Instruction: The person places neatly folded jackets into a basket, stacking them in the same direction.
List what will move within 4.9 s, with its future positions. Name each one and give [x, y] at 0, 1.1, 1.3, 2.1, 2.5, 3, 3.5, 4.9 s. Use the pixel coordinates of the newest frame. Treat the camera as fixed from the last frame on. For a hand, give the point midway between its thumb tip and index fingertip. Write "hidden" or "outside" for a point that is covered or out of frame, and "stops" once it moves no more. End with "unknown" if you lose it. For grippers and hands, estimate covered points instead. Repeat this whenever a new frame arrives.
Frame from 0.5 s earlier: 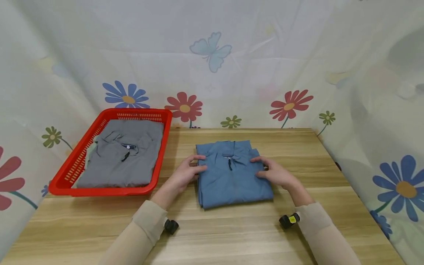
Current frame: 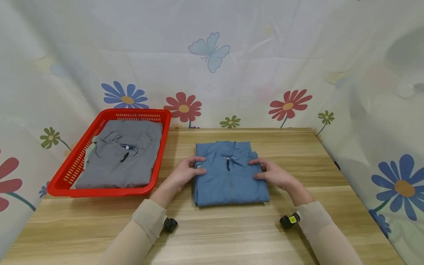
folded blue jacket: [229, 174] [221, 175] [218, 175] [213, 167] [203, 159] [186, 152] [172, 148] [136, 146]
left hand: [202, 163] [191, 162] [190, 163] [182, 154] [171, 146] [155, 138] [145, 134] [111, 136]
right hand: [246, 169] [238, 166] [236, 166] [232, 158] [224, 151] [209, 143] [197, 140] [165, 136]

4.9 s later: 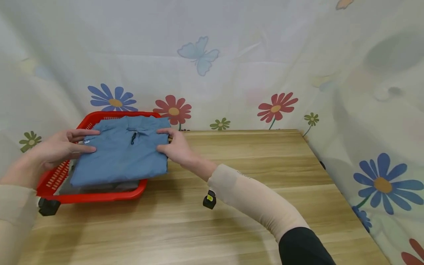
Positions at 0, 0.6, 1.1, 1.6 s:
folded blue jacket: [125, 149] [112, 153] [103, 155] [105, 160]
left hand: [98, 140] [86, 141] [79, 141] [69, 140]
right hand: [154, 139] [144, 142] [137, 144] [141, 144]

